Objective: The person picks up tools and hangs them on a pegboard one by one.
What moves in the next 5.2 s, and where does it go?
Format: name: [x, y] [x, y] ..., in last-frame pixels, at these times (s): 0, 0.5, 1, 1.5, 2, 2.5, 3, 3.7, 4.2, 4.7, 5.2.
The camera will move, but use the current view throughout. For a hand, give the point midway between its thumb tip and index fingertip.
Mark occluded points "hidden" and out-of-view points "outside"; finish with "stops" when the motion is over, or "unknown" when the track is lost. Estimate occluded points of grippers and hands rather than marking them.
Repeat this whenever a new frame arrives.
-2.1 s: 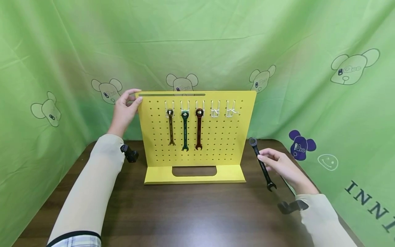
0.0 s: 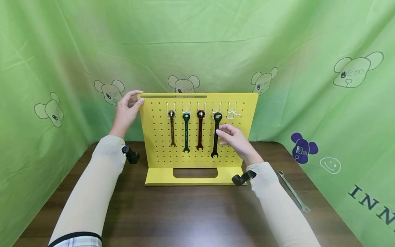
silver combination wrench: [294, 191] [294, 191] [294, 191] [294, 191] [294, 191] [294, 191] [294, 191] [293, 191] [295, 191] [296, 190] [286, 181]
right hand: [228, 130] [229, 129] [237, 134] [256, 145] [276, 161] [294, 176] [298, 184] [298, 185] [298, 184] [300, 181] [292, 174]

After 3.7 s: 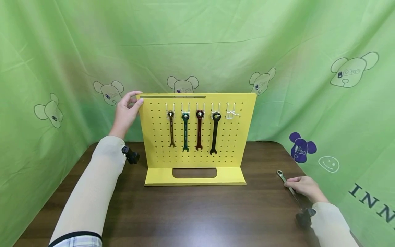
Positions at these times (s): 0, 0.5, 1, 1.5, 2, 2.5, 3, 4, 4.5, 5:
silver combination wrench: [291, 190] [293, 190] [294, 189] [285, 180] [272, 164] [261, 146] [248, 137] [233, 134] [231, 132] [231, 132]
right hand: [296, 184] [296, 183] [298, 180] [291, 173] [278, 158] [268, 141] [257, 132] [243, 130] [243, 129] unknown

